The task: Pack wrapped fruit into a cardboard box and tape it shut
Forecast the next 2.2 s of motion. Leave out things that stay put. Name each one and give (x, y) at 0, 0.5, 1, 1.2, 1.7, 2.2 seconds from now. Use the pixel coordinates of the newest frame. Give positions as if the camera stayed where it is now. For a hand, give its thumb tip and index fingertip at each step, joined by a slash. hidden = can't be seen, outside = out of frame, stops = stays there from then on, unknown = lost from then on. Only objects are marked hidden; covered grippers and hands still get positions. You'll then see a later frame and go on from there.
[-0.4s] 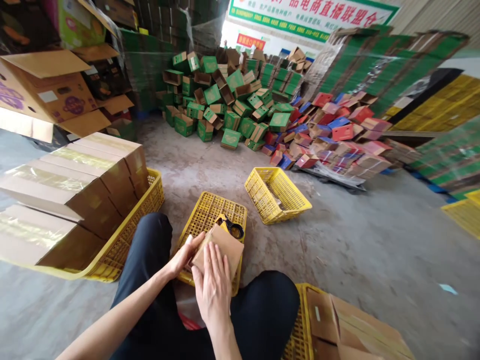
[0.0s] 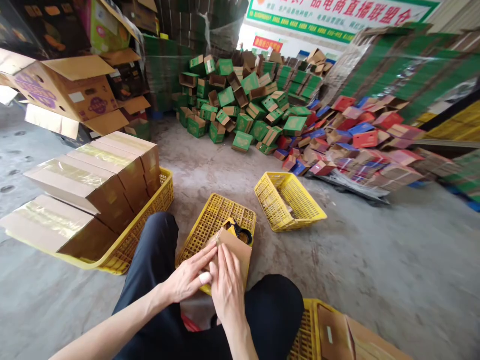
left hand: (210, 276)/(217, 248) (211, 275)/(218, 251) (220, 249)/(225, 236) (221, 260)/(226, 241) (217, 282)/(227, 261) (210, 270)/(218, 266)
right hand: (212, 266)/(217, 245) (212, 260)/(215, 241) (237, 272)/(242, 250) (218, 286)/(239, 255) (221, 284)/(230, 264) (219, 271)/(219, 251)

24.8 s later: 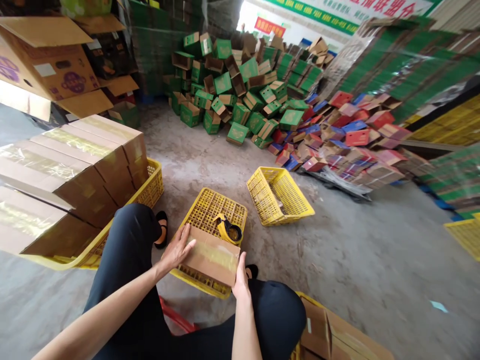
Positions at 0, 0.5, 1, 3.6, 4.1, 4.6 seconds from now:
small taped brown cardboard box: (211, 256) (216, 262) (205, 258) (183, 231) (192, 235) (204, 243)
left hand: (192, 239)/(188, 224) (200, 241)/(200, 229) (230, 285)/(226, 241) (180, 237)/(186, 217) (190, 246)/(186, 213) (188, 250)/(186, 219)

